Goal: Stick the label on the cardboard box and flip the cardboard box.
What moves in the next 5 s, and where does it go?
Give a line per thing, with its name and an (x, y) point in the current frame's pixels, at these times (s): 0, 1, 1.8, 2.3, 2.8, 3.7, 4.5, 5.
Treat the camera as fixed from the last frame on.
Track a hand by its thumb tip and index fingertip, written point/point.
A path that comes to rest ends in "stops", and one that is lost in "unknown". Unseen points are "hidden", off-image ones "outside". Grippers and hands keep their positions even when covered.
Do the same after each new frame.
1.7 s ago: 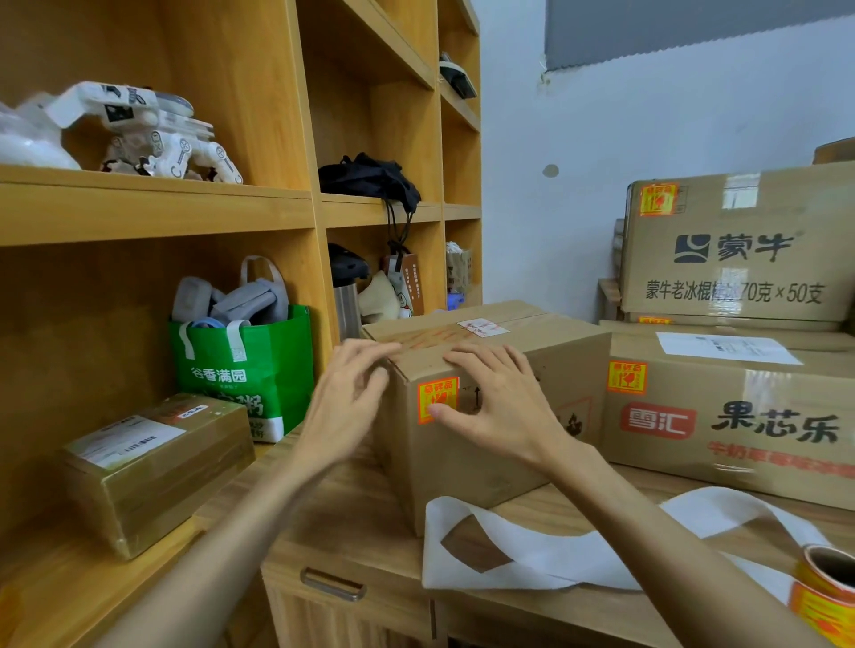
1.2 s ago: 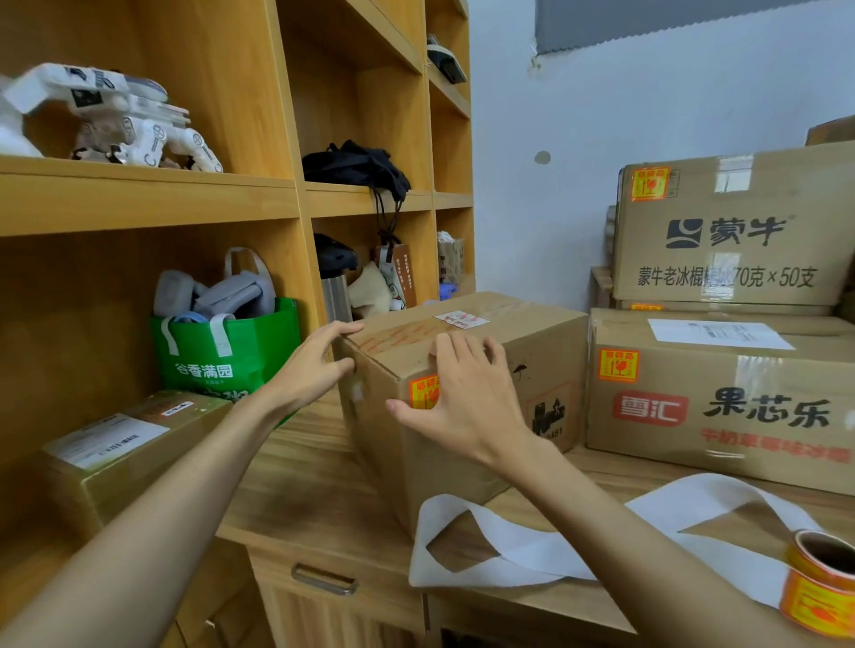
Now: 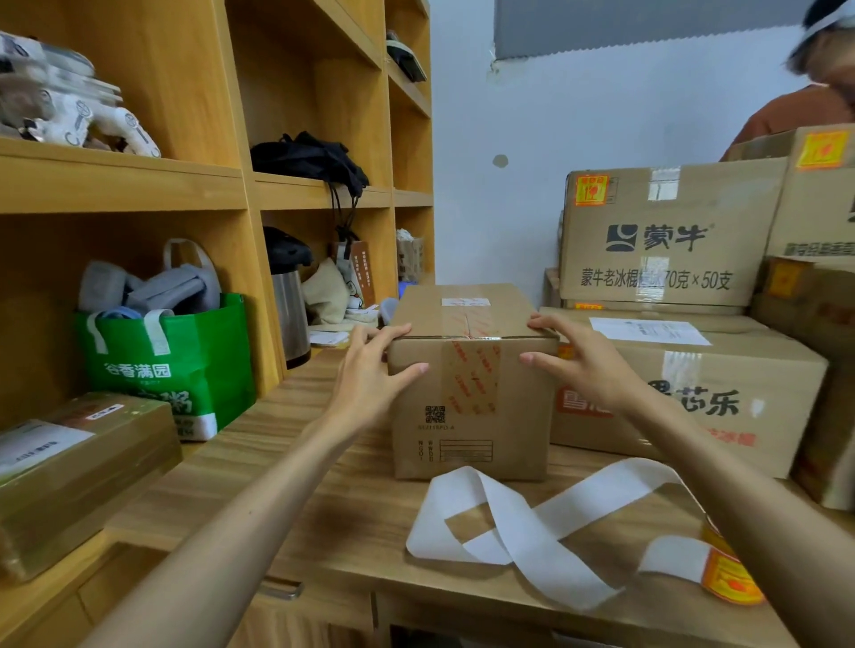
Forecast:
roll of orange labels with white backing strip: (735, 559) (757, 563) (740, 534) (746, 536) (738, 533) (727, 530) (725, 526) (722, 523)
orange and yellow fragile label: hidden (738, 576) (686, 535) (691, 544) (687, 548) (685, 547) (684, 541) (709, 550)
left hand: (426, 362)/(408, 321) (712, 549)/(709, 556) (661, 512)/(667, 517) (667, 517)/(679, 525) (662, 518)/(681, 538) (667, 528)/(681, 531) (669, 528)/(683, 537) (642, 504)/(654, 509)
right hand: (524, 358)/(526, 328) (745, 574)/(742, 548) (702, 531)/(721, 530) (674, 537)/(694, 545) (669, 536)/(686, 545) (683, 542)/(682, 545) (679, 541)/(668, 537) (730, 555)/(730, 569)

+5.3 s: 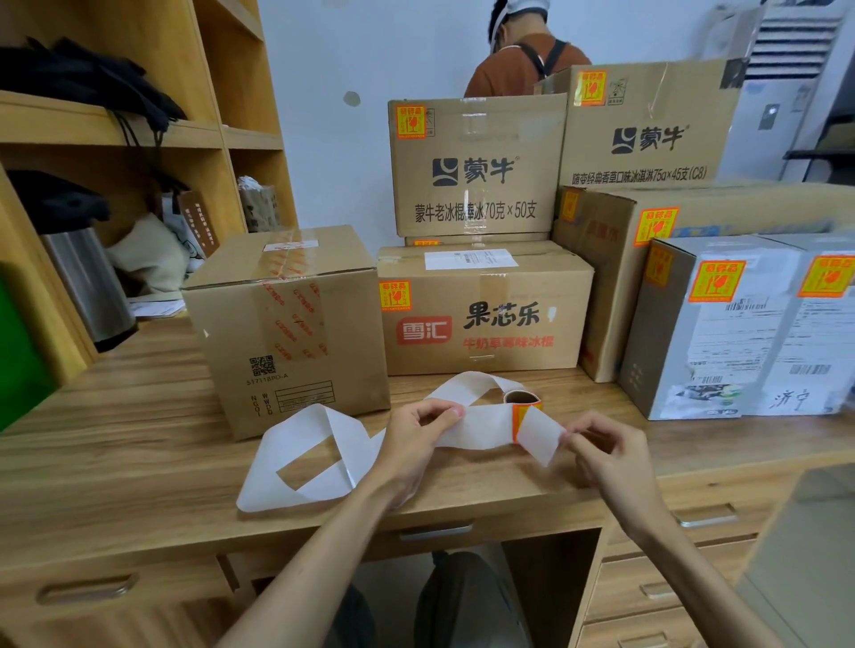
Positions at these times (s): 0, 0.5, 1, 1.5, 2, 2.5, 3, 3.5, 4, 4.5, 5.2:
orange and yellow fragile label: (538, 436) (494, 366) (446, 349) (405, 357) (343, 346) (233, 334) (220, 315) (224, 314) (222, 312) (219, 311) (234, 317)
left hand: (462, 409)/(470, 411) (466, 382)/(470, 383) (437, 334)/(440, 342) (403, 349)/(411, 361) (326, 349)/(328, 356) (215, 335)/(214, 342) (206, 317)/(203, 321) (207, 318)/(204, 327) (209, 319)/(197, 326) (210, 315)/(180, 255) (219, 297)/(209, 285)
right hand: (560, 436)/(563, 446) (521, 368)/(516, 378) (458, 355)/(465, 362) (417, 373)/(420, 377) (367, 340)/(364, 349) (255, 336)/(265, 341) (242, 317)/(246, 323) (243, 317)/(252, 323) (246, 316)/(259, 321) (233, 297)/(259, 262) (239, 290)/(267, 278)

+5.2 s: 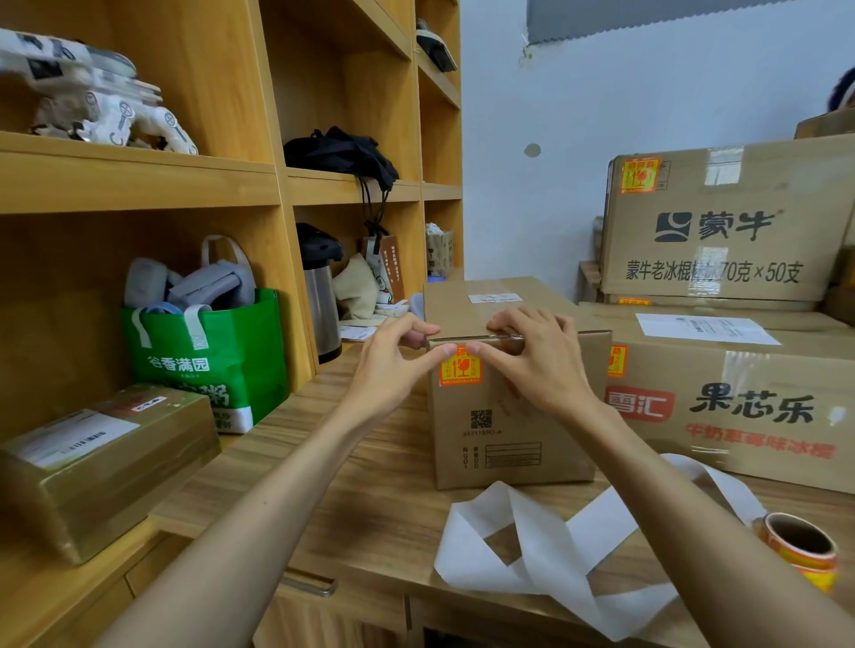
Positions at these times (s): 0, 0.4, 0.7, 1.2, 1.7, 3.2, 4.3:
brown cardboard box with QR code and UN3481 mark: (513, 382) (514, 382) (513, 383) (487, 384) (464, 377) (468, 294) (781, 218)
orange and yellow fragile label: (460, 365) (459, 364) (458, 363) (423, 357) hidden hidden hidden
left hand: (450, 345)/(441, 332) (446, 356)/(440, 326) (449, 374)/(437, 326) (418, 374)/(412, 323) (430, 376)/(409, 312) (379, 285)/(351, 234) (675, 193)/(612, 130)
right hand: (472, 342)/(489, 330) (476, 354)/(489, 327) (474, 369)/(489, 324) (509, 348)/(520, 294) (440, 344)/(457, 321) (569, 261)/(582, 246) outside

